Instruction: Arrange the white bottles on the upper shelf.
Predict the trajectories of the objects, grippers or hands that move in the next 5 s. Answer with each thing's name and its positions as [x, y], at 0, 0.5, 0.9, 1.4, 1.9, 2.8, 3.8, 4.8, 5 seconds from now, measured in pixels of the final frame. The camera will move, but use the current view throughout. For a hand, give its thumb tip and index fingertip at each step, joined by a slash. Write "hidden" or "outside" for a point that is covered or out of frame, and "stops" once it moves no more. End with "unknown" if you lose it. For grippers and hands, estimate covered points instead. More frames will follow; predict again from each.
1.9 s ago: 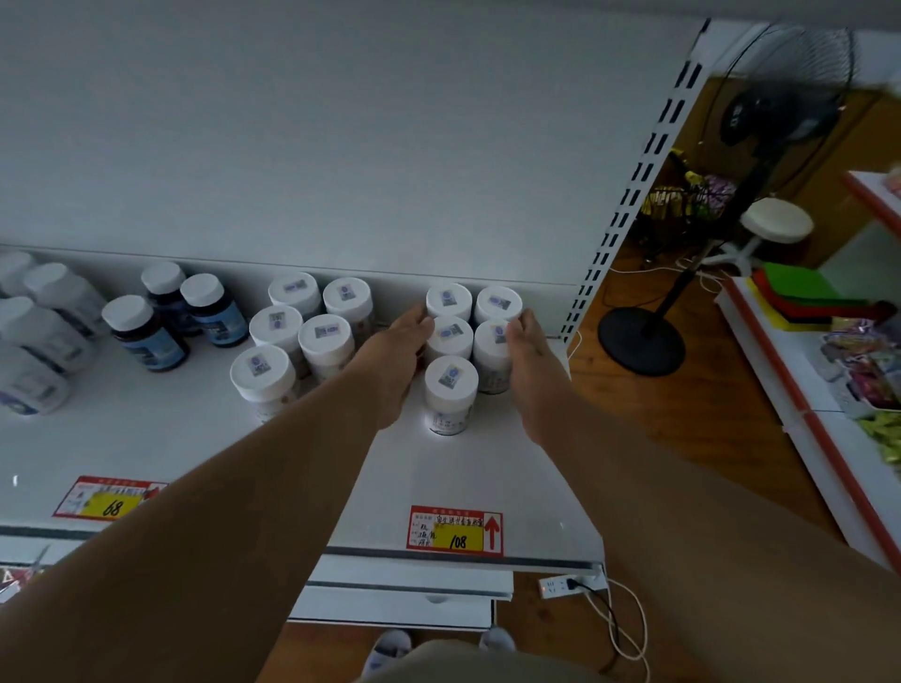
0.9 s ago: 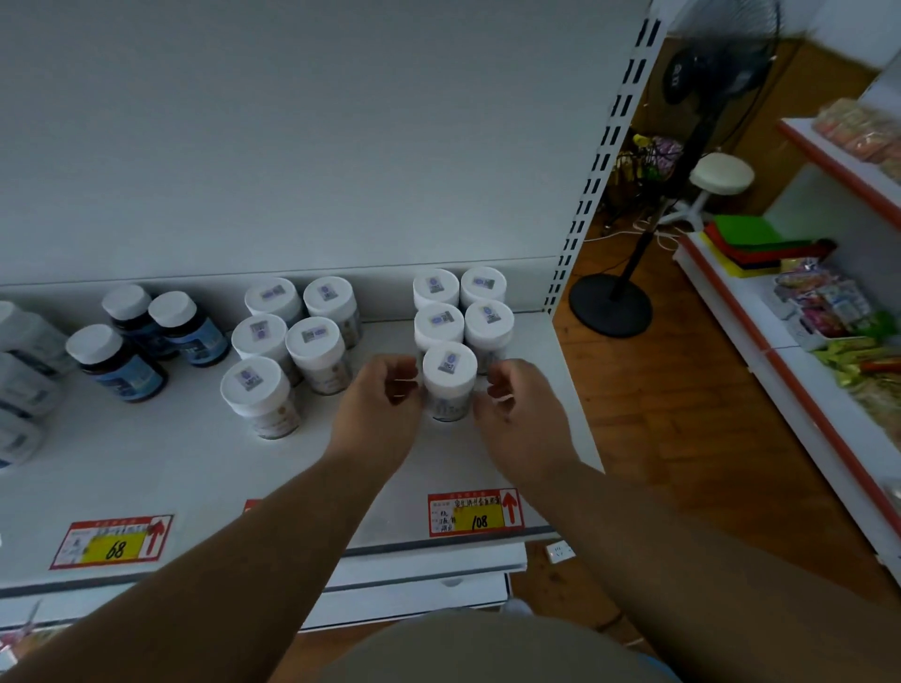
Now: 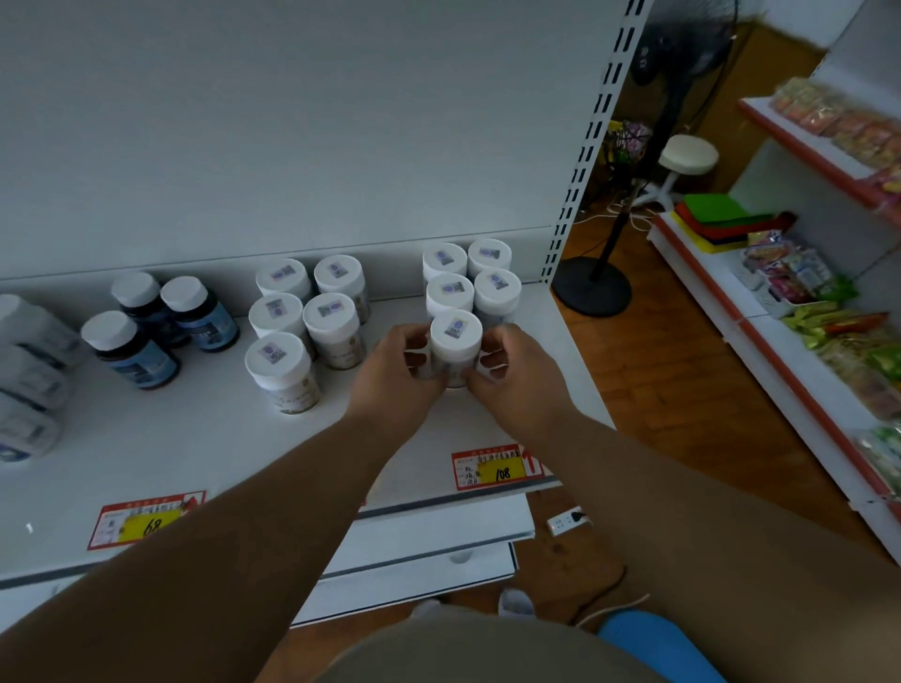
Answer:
white jar with barcode lid: [334, 330] [334, 330] [334, 330] [335, 325] [344, 328] [350, 321] [345, 315] stops
left hand: [455, 371]/[431, 333] [446, 410]/[415, 366] [334, 421]/[314, 391] [307, 398]/[276, 348] [268, 313]/[265, 296] [280, 315]/[281, 291] [277, 394]/[268, 372] [233, 447]/[220, 415] [209, 482]/[192, 451]
right hand: [462, 369]/[478, 344] [457, 391]/[472, 365] [345, 403]/[356, 372] [323, 348]/[358, 296] [354, 286]/[381, 270] [335, 336]/[353, 316] [291, 397]/[310, 364] [271, 438]/[294, 412] [238, 475]/[263, 444]

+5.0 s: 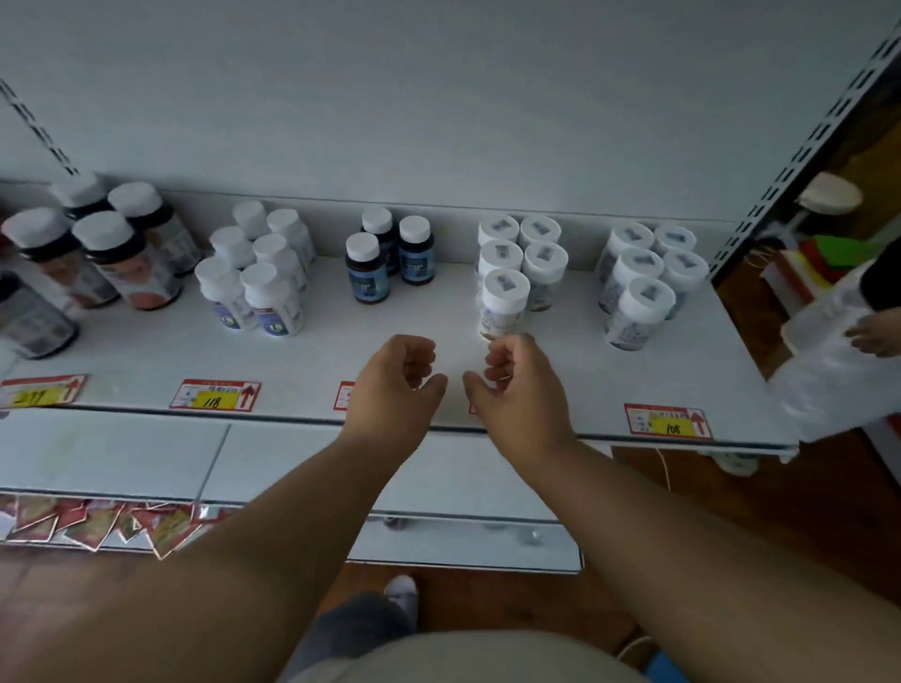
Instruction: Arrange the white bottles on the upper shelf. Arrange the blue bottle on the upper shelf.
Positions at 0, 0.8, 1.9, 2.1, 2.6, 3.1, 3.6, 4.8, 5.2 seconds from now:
small white bottle with blue label: [224, 293] [224, 293] [224, 293] [224, 293] [224, 293] [224, 293] [221, 285] [244, 296] [229, 285]
left hand: [441, 376]/[432, 349] [383, 292]/[347, 252] [381, 286]/[376, 277] [369, 287]/[374, 277] [324, 344]/[320, 304] [230, 344]/[231, 314] [243, 321]/[227, 260] [226, 245]/[247, 249] [238, 305]/[238, 282]
right hand: [465, 375]/[488, 355] [403, 269]/[413, 252] [397, 280]/[402, 277] [390, 280]/[398, 276] [350, 323]/[359, 309] [246, 311]/[281, 289] [242, 313]/[308, 262] [292, 229]/[305, 241] [252, 300]/[276, 266]

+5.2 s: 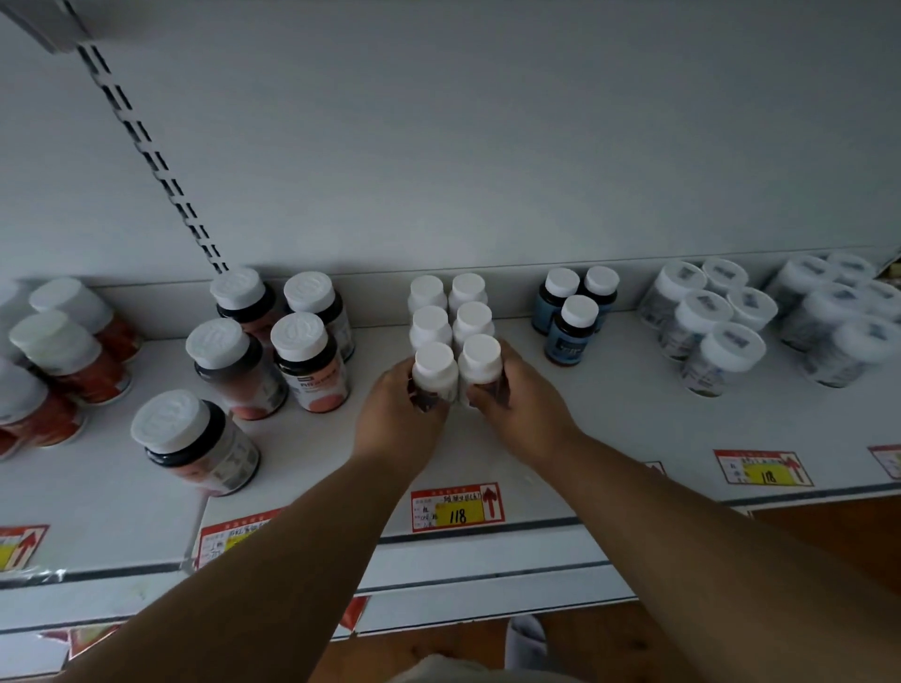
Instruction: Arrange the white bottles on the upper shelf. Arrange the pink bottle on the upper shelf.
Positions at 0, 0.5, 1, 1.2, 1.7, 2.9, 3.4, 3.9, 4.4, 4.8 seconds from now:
dark bottle with pink label: [196, 442] [196, 442] [196, 442] [196, 442] [196, 442] [196, 442] [196, 442] [196, 442] [223, 417] [209, 412]
dark bottle with pink label: [310, 362] [310, 362] [310, 362] [310, 362] [310, 362] [303, 357] [292, 352] [300, 351] [295, 343] [295, 343]
left hand: [450, 396]/[440, 369] [450, 398]/[429, 362] [436, 456]/[401, 409] [414, 490]/[376, 439] [221, 518]/[221, 476] [190, 406]/[193, 371] [230, 382]/[238, 327] [237, 389]/[241, 319] [209, 436]/[213, 396] [215, 439]/[193, 408]
right hand: [463, 389]/[475, 345] [462, 394]/[502, 341] [480, 451]/[497, 407] [442, 478]/[456, 430] [250, 486]/[269, 460] [284, 383]/[313, 338] [261, 383]/[285, 327] [280, 378]/[293, 328] [268, 423]/[287, 390] [200, 439]/[242, 393]

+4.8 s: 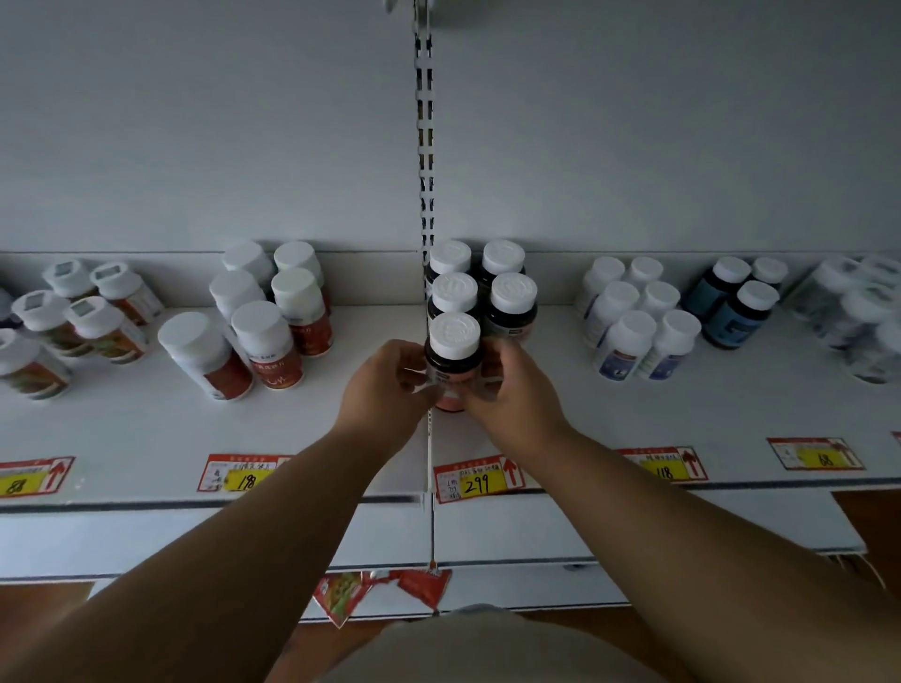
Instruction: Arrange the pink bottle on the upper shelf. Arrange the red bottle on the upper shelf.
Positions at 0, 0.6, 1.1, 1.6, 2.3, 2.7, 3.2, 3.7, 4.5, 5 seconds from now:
white bottle with red label: [206, 356] [206, 356] [206, 356] [206, 351] [235, 344] [247, 346] [251, 346] [238, 343] stops
white bottle with red label: [268, 345] [268, 345] [268, 345] [267, 343] [280, 339] [306, 342] [303, 342] [292, 340] stops
left hand: [443, 389]/[428, 359] [424, 441]/[408, 406] [239, 460]/[232, 429] [237, 371]/[211, 329] [262, 361]/[249, 300] [213, 262]/[265, 278] [216, 266]/[267, 282] [257, 376]/[226, 340] [257, 369]/[235, 329] [235, 387]/[211, 337]
right hand: [445, 385]/[471, 348] [453, 430]/[466, 404] [255, 449]/[277, 424] [237, 371]/[289, 317] [255, 316]/[283, 298] [326, 267]/[296, 281] [316, 261]/[301, 282] [282, 368]/[311, 338] [291, 365]/[312, 330] [277, 378]/[309, 351]

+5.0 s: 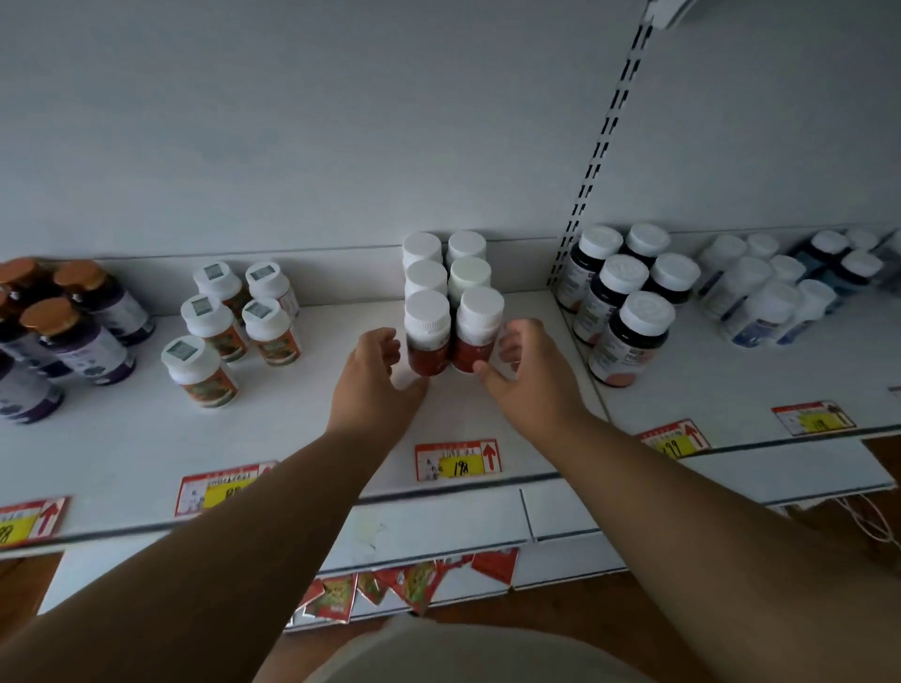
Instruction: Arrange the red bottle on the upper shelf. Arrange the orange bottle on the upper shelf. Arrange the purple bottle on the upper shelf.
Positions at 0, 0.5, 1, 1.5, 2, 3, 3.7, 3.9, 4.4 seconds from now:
small white bottle with orange label: [198, 372] [198, 372] [198, 372] [203, 359] [214, 347] stops
small white bottle with orange label: [270, 331] [270, 331] [270, 331] [266, 324] [259, 314] [252, 308] stops
left hand: [430, 377]/[391, 329] [400, 475]/[358, 428] [163, 475]/[138, 426] [225, 371]/[185, 343] [226, 377]/[193, 297] [228, 369]/[196, 341] [212, 376]/[195, 343] [184, 405]/[158, 366] outside
right hand: [474, 364]/[500, 336] [415, 460]/[429, 406] [210, 435]/[236, 396] [253, 348]/[277, 318] [239, 337]/[269, 305] [242, 355]/[265, 330] [206, 370]/[226, 349] [191, 392]/[216, 368] outside/[4, 407]

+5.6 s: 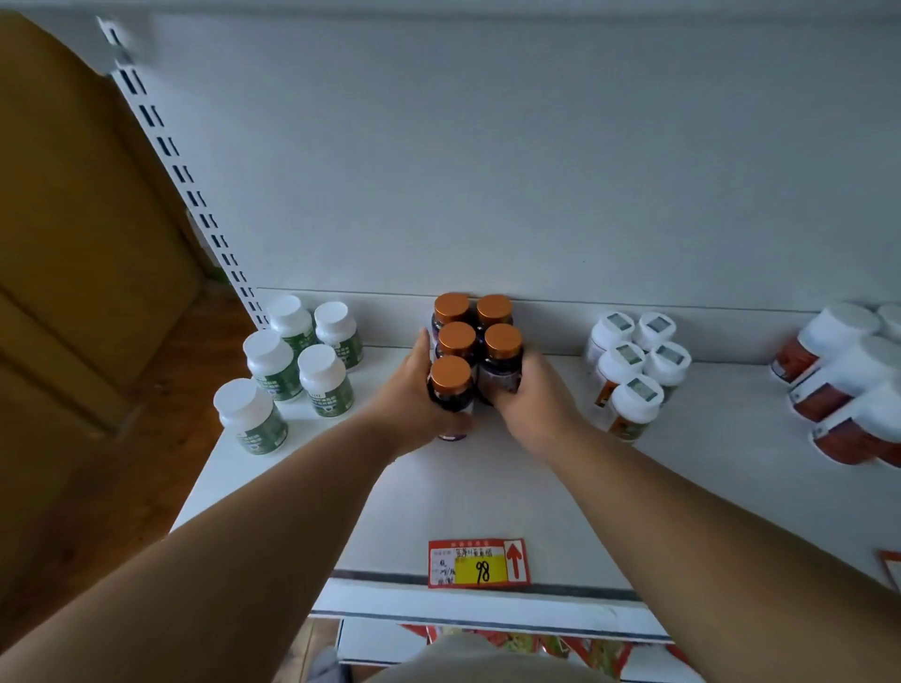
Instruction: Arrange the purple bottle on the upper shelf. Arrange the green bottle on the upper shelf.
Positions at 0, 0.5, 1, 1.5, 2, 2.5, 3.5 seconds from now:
white bottle with green label: [251, 415] [251, 415] [251, 415] [251, 415] [251, 415] [251, 415] [266, 385]
white bottle with green label: [325, 380] [325, 380] [325, 380] [325, 380] [325, 380] [325, 380] [320, 357]
left hand: [471, 430]/[437, 324] [469, 427]/[464, 337] [437, 426]/[429, 399] [420, 439]/[408, 409] [288, 486]/[291, 467] [260, 450]/[226, 401] [290, 422]/[285, 326]
right hand: [477, 378]/[487, 356] [470, 378]/[485, 345] [454, 419]/[467, 401] [439, 423]/[454, 425] [315, 464]/[324, 455] [316, 424]/[348, 392] [306, 382]/[318, 344]

